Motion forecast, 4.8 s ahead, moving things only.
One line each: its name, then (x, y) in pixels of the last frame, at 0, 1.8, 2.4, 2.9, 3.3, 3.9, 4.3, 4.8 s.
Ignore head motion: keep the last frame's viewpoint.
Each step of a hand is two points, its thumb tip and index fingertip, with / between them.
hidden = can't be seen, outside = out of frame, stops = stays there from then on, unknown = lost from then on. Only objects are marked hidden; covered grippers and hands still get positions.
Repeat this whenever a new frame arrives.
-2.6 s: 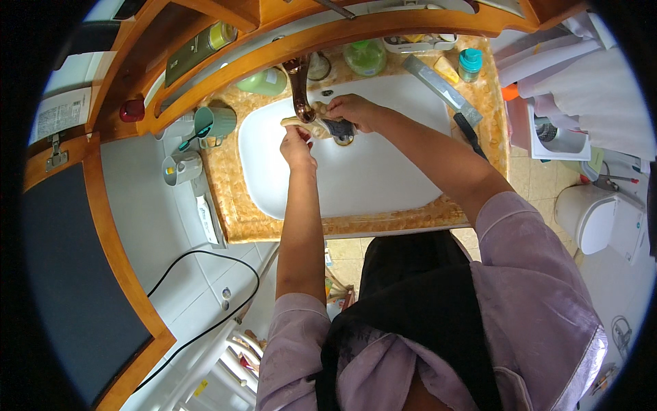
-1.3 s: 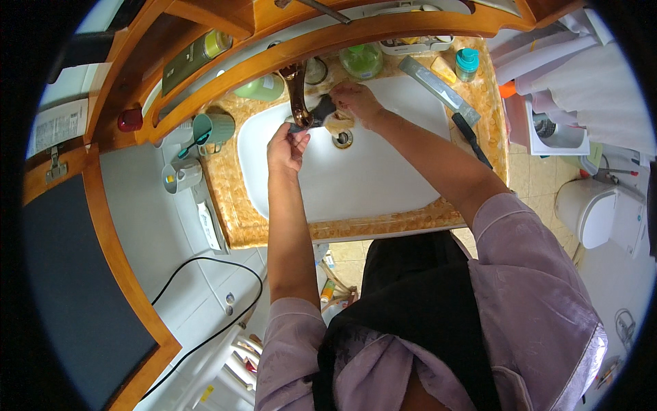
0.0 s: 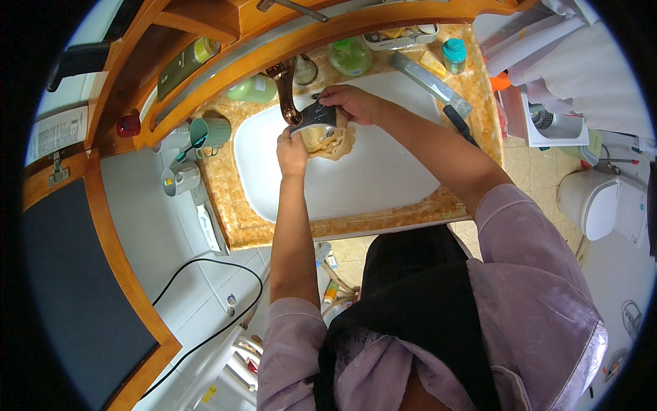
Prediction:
beige underwear with gray lining: (324, 129) (295, 142) (312, 140) (310, 129) (324, 128) (315, 131) (310, 122) (318, 119)
left hand: (298, 129)/(294, 130) (292, 129)/(302, 125) (295, 121)/(317, 110) (304, 119)/(318, 117) (293, 127)/(301, 130) (289, 120)/(301, 109) (303, 115)/(313, 109) (265, 126)/(279, 116)
right hand: (322, 101)/(320, 101) (299, 151)/(298, 133) (316, 141)/(304, 126) (304, 116)/(309, 121) (313, 110)/(311, 113) (322, 111)/(317, 117) (306, 121)/(313, 100) (310, 125)/(306, 122)

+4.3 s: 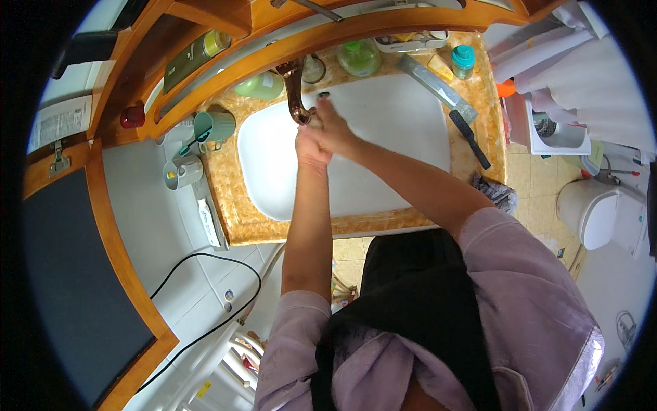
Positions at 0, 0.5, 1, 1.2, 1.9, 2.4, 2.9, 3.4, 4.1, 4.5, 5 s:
beige underwear with gray lining: (314, 122) (323, 120) (320, 120) (327, 128) (316, 173) (314, 160) (297, 206) (311, 173) (271, 295) (329, 292) (394, 172)
left hand: (307, 115)/(318, 109) (269, 125)/(283, 115) (294, 97)/(292, 75) (301, 96)/(297, 73) (309, 145)/(304, 152) (294, 129)/(302, 142) (233, 171)/(259, 193) (279, 125)/(291, 154) (165, 273)/(235, 332) (207, 237)/(261, 287) (379, 105)/(383, 155)
right hand: (310, 121)/(318, 100) (314, 125)/(310, 122) (312, 111)/(309, 109) (315, 125)/(312, 122) (306, 178)/(305, 174) (310, 180)/(320, 171) (284, 194)/(289, 201) (313, 189)/(323, 186) (269, 265)/(270, 304) (298, 290)/(337, 284) (374, 187)/(376, 179)

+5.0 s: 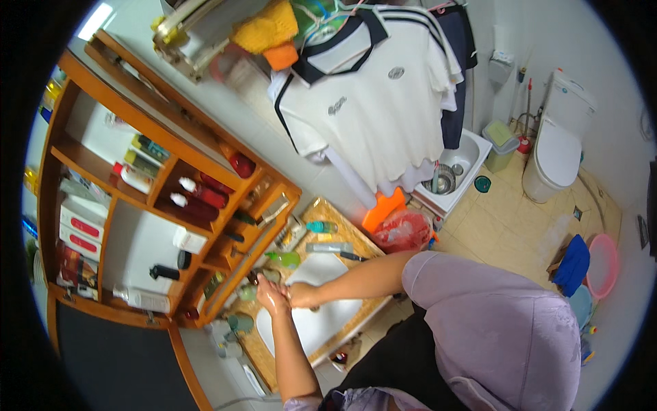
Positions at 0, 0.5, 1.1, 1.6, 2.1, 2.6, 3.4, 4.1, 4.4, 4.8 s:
beige underwear with gray lining: (286, 295) (312, 296) (293, 321) (314, 296) (313, 285) (302, 292) (455, 208) (518, 177) (498, 182) (492, 169)
left hand: (258, 276)/(270, 289) (279, 294)/(299, 299) (235, 323)/(265, 327) (280, 260)/(291, 286) (277, 271)/(288, 277) (279, 286)/(288, 282) (441, 246)/(438, 240) (501, 182)/(493, 178) (495, 174)/(487, 166) (466, 161)/(468, 158)
right hand: (287, 305)/(290, 303) (316, 311)/(314, 299) (282, 311)/(301, 321) (318, 314)/(327, 303) (309, 301)/(313, 293) (315, 299)/(312, 285) (477, 172)/(467, 174) (518, 160)/(508, 165) (510, 147)/(497, 151) (503, 122)/(484, 135)

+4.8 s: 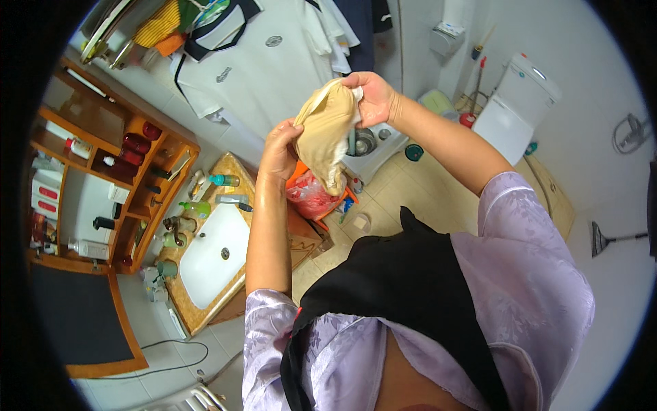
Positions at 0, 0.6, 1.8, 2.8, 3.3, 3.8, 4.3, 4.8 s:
beige underwear with gray lining: (326, 130) (309, 81) (316, 175) (340, 169) (356, 190) (368, 176) (355, 132) (374, 131)
left hand: (296, 123)/(304, 119) (331, 125)/(327, 126) (302, 224)/(323, 194) (339, 219)/(342, 207) (331, 233)/(332, 221) (361, 191)/(356, 194) (403, 166)/(391, 160) (341, 128)/(338, 126)
right hand: (342, 82)/(315, 96) (323, 31)/(297, 30) (301, 142)/(305, 141) (339, 137)/(336, 135) (368, 170)/(372, 169) (366, 161)/(364, 159) (337, 100)/(327, 118) (371, 102)/(356, 123)

